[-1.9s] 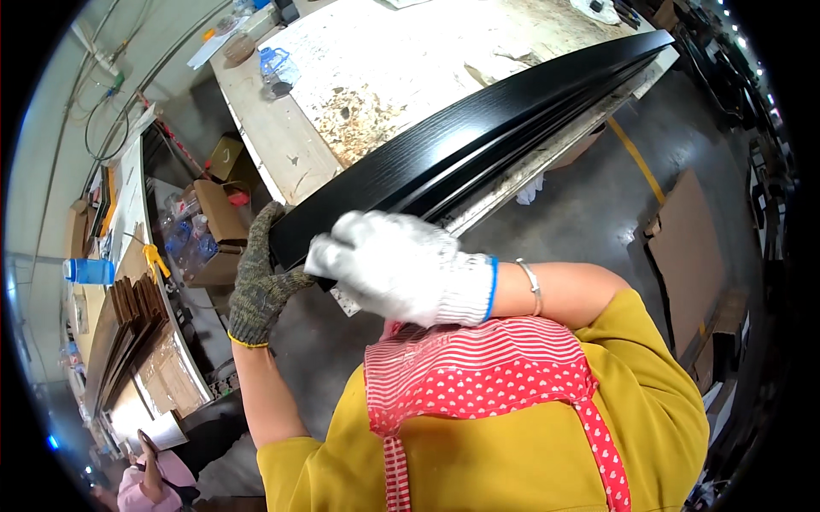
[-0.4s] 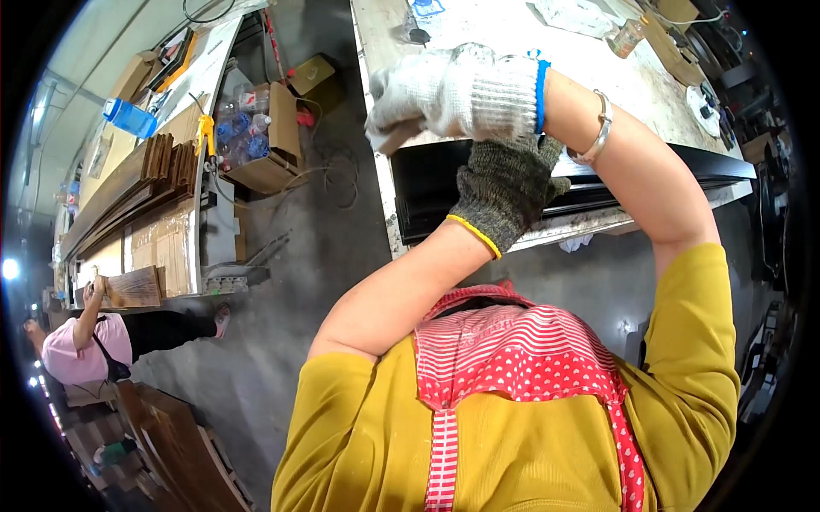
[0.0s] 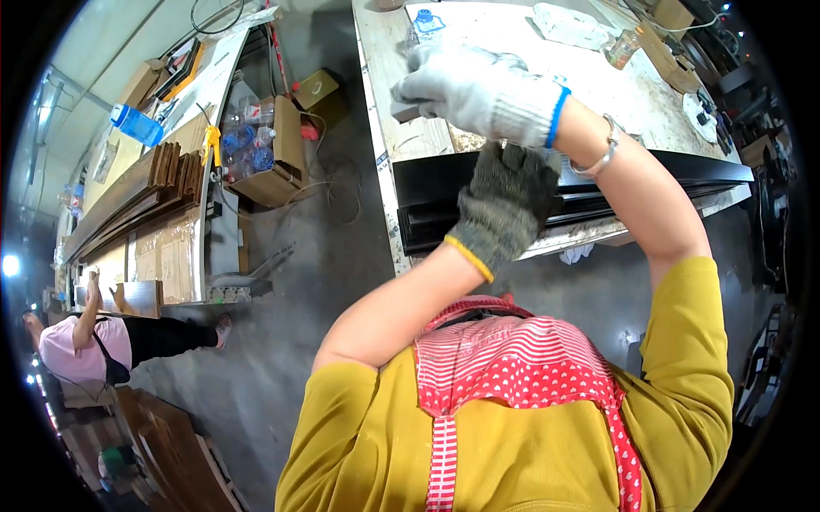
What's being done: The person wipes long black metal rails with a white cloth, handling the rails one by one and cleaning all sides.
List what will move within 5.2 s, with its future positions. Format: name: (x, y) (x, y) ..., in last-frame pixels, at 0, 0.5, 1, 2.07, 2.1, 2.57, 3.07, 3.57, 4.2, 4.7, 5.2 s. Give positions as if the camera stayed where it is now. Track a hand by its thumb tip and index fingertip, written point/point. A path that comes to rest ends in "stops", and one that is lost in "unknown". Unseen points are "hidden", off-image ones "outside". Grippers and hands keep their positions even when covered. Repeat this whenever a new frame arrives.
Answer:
long black rail: (570, 169) (546, 183) (628, 163) (683, 169) (683, 167) (702, 166) (702, 168) (698, 168) (731, 162) (725, 167) (726, 172)
small white sponge block: (405, 111) (497, 146) (657, 151) (719, 154) (714, 151) (719, 148) (733, 157) (746, 163) (748, 146) (743, 152) (745, 159)
left hand: (551, 210)/(543, 167) (526, 232)/(530, 191) (515, 216)/(514, 181) (649, 189)/(645, 142) (651, 188)/(646, 142) (689, 181)/(692, 142) (696, 182)/(690, 145) (693, 183)/(689, 147) (698, 174)/(697, 142) (686, 176)/(689, 149) (696, 182)/(700, 157)
right hand: (403, 119)/(407, 109) (494, 139)/(502, 138) (651, 146)/(652, 146) (716, 154)/(715, 156) (714, 153)/(712, 155) (725, 158)/(722, 157) (737, 160)/(736, 159) (748, 165)/(747, 162) (749, 156)/(749, 144) (745, 166)/(746, 153) (742, 170)/(746, 155)

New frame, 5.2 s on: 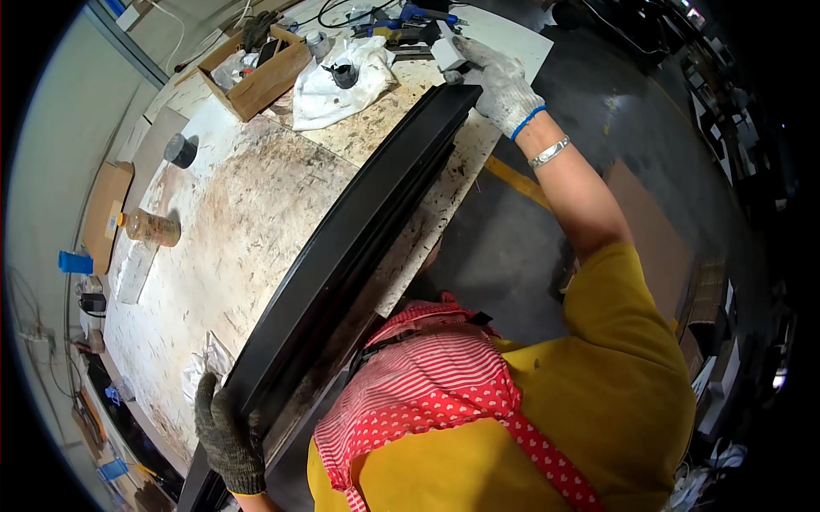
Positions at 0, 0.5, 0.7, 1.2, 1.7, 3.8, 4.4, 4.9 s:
long black rail: (336, 250) (327, 234) (326, 227) (313, 245) (308, 251) (284, 284) (376, 240) (376, 240)
small white sponge block: (447, 54) (467, 66) (451, 73) (492, 104) (444, 137) (462, 192) (523, 76) (436, 84)
left hand: (253, 415)/(222, 392) (266, 412)/(209, 379) (261, 415)/(210, 383) (253, 419)/(208, 389) (249, 421)/(205, 388) (261, 395)/(210, 361) (137, 291)/(140, 278) (281, 75)/(281, 72)
right hand: (459, 80)/(443, 43) (483, 66)/(471, 50) (460, 77)/(444, 58) (504, 105)/(487, 90) (457, 155)/(463, 124) (460, 213)/(462, 183) (521, 91)/(512, 78) (448, 104)/(436, 98)

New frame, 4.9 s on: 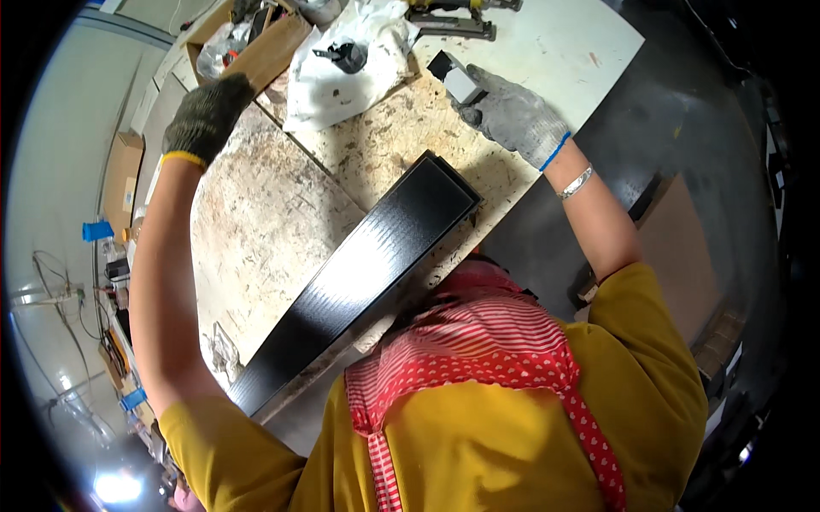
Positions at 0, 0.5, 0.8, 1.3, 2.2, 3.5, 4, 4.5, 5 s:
small white sponge block: (459, 83) (430, 88) (413, 97) (337, 44) (350, 61) (340, 63) (337, 47) (340, 66) (385, 64)
thin black scraper blade: (328, 54) (328, 54) (319, 64) (294, 63) (292, 65) (304, 69) (302, 63) (312, 61) (305, 69)
left hand: (242, 92)/(245, 81) (285, 69)/(278, 77) (320, 67)/(314, 75) (276, 63)/(278, 71) (270, 73)/(279, 79) (300, 89)/(306, 90) (294, 71)/(287, 70) (307, 58)/(304, 58) (267, 75)/(253, 53)
right hand: (472, 116)/(456, 104) (450, 82)/(419, 86) (422, 101)/(411, 95) (342, 49)/(344, 30) (354, 70)/(344, 61) (365, 80)/(357, 66) (351, 60)/(345, 44) (342, 65)/(348, 68) (396, 83)/(385, 67)

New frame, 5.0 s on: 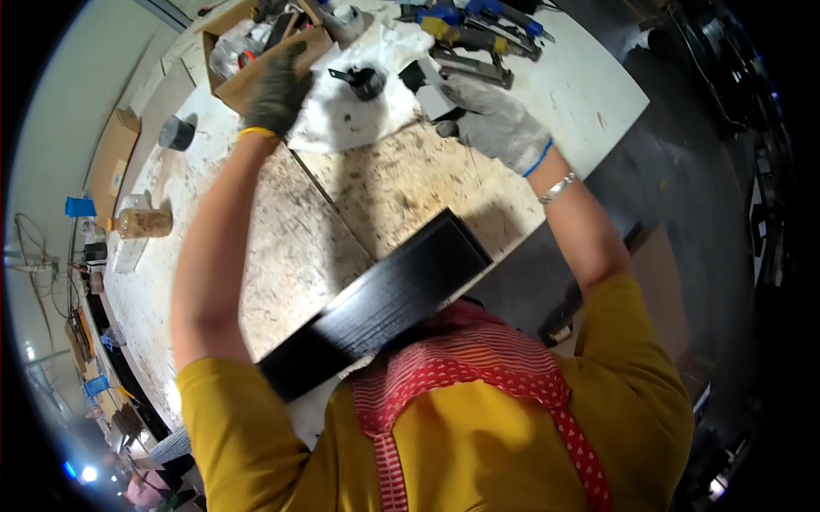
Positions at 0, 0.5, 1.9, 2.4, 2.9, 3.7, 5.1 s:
long black rail: (340, 326) (322, 335) (268, 338) (238, 350) (228, 367) (207, 388) (178, 406)
small white sponge block: (433, 97) (486, 191) (428, 317) (320, 391) (280, 414) (208, 446) (174, 452)
left hand: (309, 72)/(302, 46) (261, 409)/(221, 353) (217, 425)/(184, 389) (191, 432)/(154, 404) (188, 446)/(162, 415) (186, 436)/(160, 416) (170, 442)/(146, 424)
right hand: (441, 119)/(431, 100) (515, 211)/(500, 169) (422, 332)/(447, 316) (328, 396)/(327, 395) (282, 417)/(289, 420) (222, 454)/(216, 450) (185, 457)/(178, 454)

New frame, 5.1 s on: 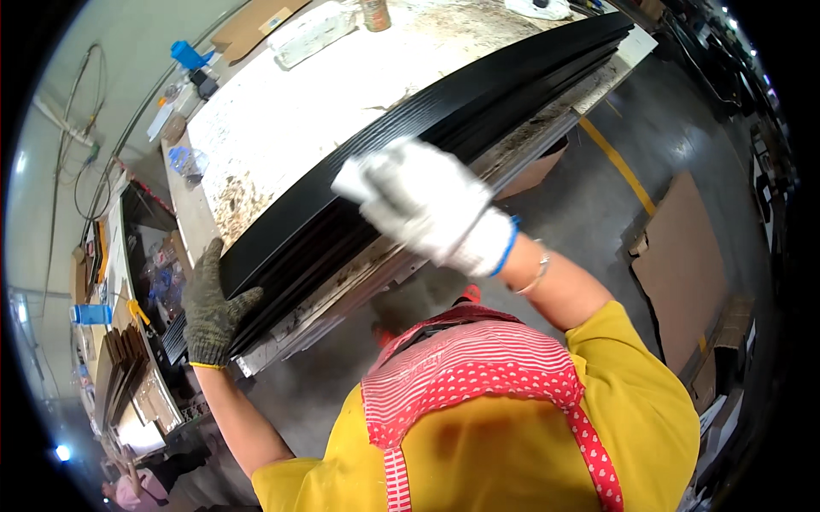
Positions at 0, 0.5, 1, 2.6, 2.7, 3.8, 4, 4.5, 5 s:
long black rail: (365, 147) (302, 202) (271, 235) (172, 341) (172, 341) (200, 317) (208, 318) (222, 276) (228, 285)
small white sponge block: (355, 180) (287, 240) (241, 275) (149, 327) (149, 333) (157, 332) (165, 354) (163, 332) (214, 265)
left hand: (249, 297)/(212, 245) (209, 341)/(183, 296) (200, 360)/(169, 312) (252, 384)/(240, 366) (248, 385)/(238, 372) (238, 381)/(220, 360) (228, 373)/(202, 344) (224, 368)/(198, 339) (206, 369)/(189, 344)
right hand: (378, 199)/(373, 176) (310, 262)/(296, 242) (253, 290)/(251, 275) (161, 335)/(152, 328) (161, 340)/(151, 334) (160, 334)/(157, 326) (163, 342)/(155, 340) (159, 341)/(168, 318) (202, 274)/(223, 241)

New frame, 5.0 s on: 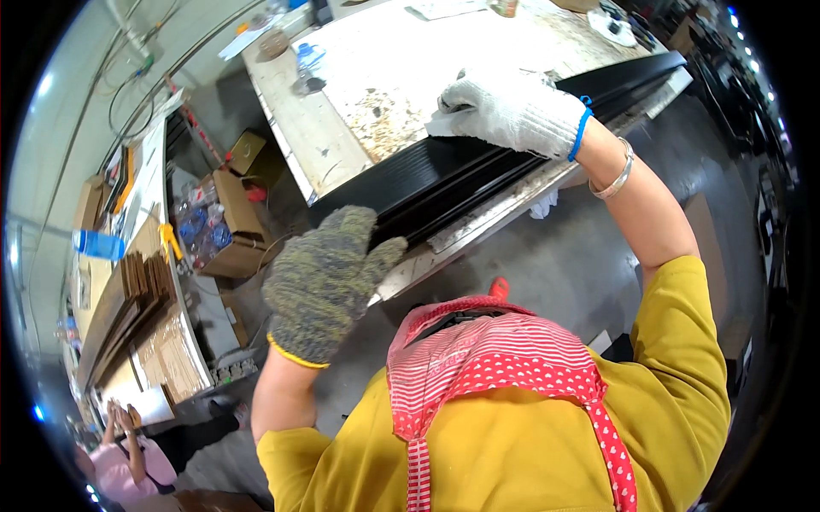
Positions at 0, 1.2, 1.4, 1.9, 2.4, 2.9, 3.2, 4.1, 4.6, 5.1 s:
long black rail: (442, 156) (580, 80) (585, 82) (604, 76) (597, 74) (587, 67) (580, 86) (516, 127) (511, 118) (478, 165)
small white sponge block: (446, 124) (618, 55) (630, 57) (648, 54) (669, 49) (684, 63) (692, 72) (638, 51) (636, 46) (645, 45)
crumpled white wiping cloth: (515, 76) (515, 76) (515, 76) (515, 76) (515, 76) (515, 76) (515, 76) (620, 72) (541, 89) (275, 221)
left hand: (399, 254)/(372, 217) (605, 75)/(601, 73) (605, 75)/(602, 74) (642, 76)/(638, 72) (632, 69)/(625, 69) (627, 63)/(616, 60) (541, 45)/(521, 21) (642, 94)/(632, 67) (559, 95)/(546, 68) (276, 221)/(259, 237)
right hand: (440, 125)/(457, 107) (620, 55)/(622, 55) (631, 57)/(634, 56) (646, 52)/(645, 51) (672, 51)/(672, 51) (680, 48)/(682, 53) (700, 75)/(696, 69) (650, 60)/(643, 48) (649, 53)/(642, 41) (657, 53)/(650, 45)

